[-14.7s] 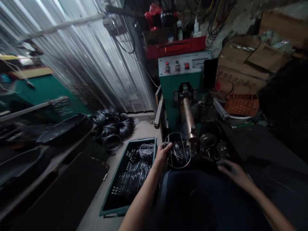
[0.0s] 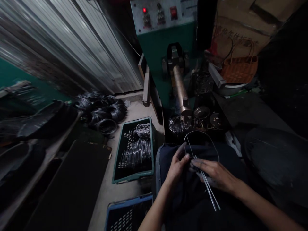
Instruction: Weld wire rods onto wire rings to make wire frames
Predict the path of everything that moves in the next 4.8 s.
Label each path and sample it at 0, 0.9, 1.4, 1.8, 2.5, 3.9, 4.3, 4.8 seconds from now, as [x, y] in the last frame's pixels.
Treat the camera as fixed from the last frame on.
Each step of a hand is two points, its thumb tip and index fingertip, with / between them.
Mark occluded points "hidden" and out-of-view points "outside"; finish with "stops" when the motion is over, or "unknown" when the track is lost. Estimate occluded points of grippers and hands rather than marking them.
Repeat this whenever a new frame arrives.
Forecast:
wire ring: [201, 152] [201, 144] [200, 138] [190, 120] [187, 113] [185, 157] [187, 157] [189, 158]
bunch of straight wire rods: [206, 182] [206, 174] [208, 169] [203, 144] [200, 138] [226, 158] [225, 158] [233, 167]
left hand: [189, 155]/[186, 143] [187, 149]/[183, 138] [188, 144]/[183, 133] [180, 123]/[176, 116] [177, 114]/[174, 109] [180, 149]/[179, 154] [183, 149]/[180, 155] [185, 149]/[182, 155]
right hand: [202, 174]/[190, 163] [203, 167]/[190, 156] [202, 161]/[190, 151] [193, 135]/[191, 133] [188, 127]/[187, 128] [211, 158]/[213, 151] [214, 159]/[213, 153] [215, 168]/[211, 163]

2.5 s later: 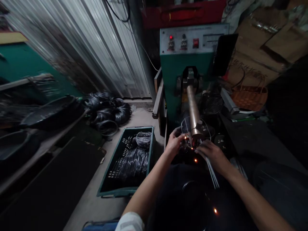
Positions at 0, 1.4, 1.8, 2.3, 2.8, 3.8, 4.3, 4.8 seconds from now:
wire ring: [195, 133] [186, 181] [187, 182] [189, 183] [190, 181] [188, 169] [181, 136] [177, 134]
bunch of straight wire rods: [210, 167] [240, 200] [239, 200] [252, 217] [231, 220] [224, 199] [210, 149] [220, 152]
left hand: [187, 134]/[184, 127] [185, 175]/[182, 180] [189, 176]/[184, 182] [191, 177]/[186, 183] [190, 172]/[186, 179] [185, 160]/[185, 165] [179, 130]/[175, 134] [172, 128]/[172, 131]
right hand: [198, 151]/[196, 152] [221, 195]/[223, 186] [225, 198]/[223, 188] [229, 214]/[223, 204] [215, 213]/[204, 195] [209, 194]/[201, 181] [199, 145]/[197, 140] [206, 144]/[202, 140]

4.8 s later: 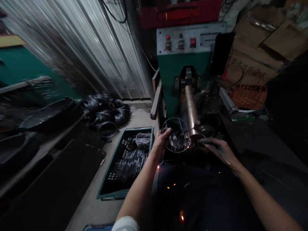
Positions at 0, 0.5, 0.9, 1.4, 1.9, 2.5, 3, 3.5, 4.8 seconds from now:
wire ring: [176, 135] [144, 140] stops
wire ring: hidden hidden [201, 215] [202, 218] [204, 221] [218, 194] [212, 185] [211, 182] [201, 153]
bunch of straight wire rods: [219, 153] [237, 176] [225, 167] [230, 169] [231, 172] outside [220, 224] [218, 217] [213, 182]
left hand: [170, 129]/[170, 132] [164, 144]/[160, 144] [185, 204]/[187, 204] [191, 198]/[191, 197] [190, 229]/[192, 214] [204, 197]/[199, 179] [199, 191]/[195, 174] [197, 186]/[193, 171] [191, 157]/[186, 148]
right hand: [204, 144]/[201, 140] [229, 182]/[226, 176] [225, 178]/[222, 177] [229, 179]/[225, 177] [233, 184]/[232, 177] outside/[208, 217] [210, 219]/[200, 204] [211, 212]/[200, 199] [204, 178]/[199, 170]

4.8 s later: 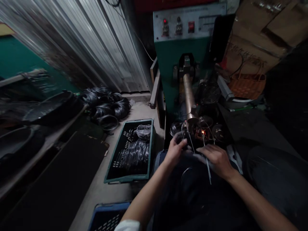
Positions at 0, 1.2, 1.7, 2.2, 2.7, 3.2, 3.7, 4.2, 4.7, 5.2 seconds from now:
wire ring: [198, 137] [184, 152] [187, 167] [188, 166] [189, 160] [187, 154] [181, 130] [177, 121] [172, 131] hidden
bunch of straight wire rods: [207, 160] [248, 164] [222, 157] [220, 197] [222, 190] [220, 181] [220, 128] [209, 114] [230, 155] [235, 155]
left hand: [188, 141]/[184, 134] [180, 147]/[182, 151] [183, 157]/[178, 165] [184, 156]/[179, 163] [183, 148]/[179, 156] [182, 143]/[180, 151] [178, 123]/[175, 127] [174, 115]/[172, 119] [169, 123]/[167, 128] unknown
right hand: [199, 158]/[195, 152] [225, 158]/[219, 154] [223, 167]/[224, 168] [204, 186]/[197, 171] [203, 181]/[197, 166] [202, 173]/[196, 160] [197, 129]/[197, 125] [189, 119]/[191, 122] [217, 153]/[215, 150] [224, 152]/[222, 147]

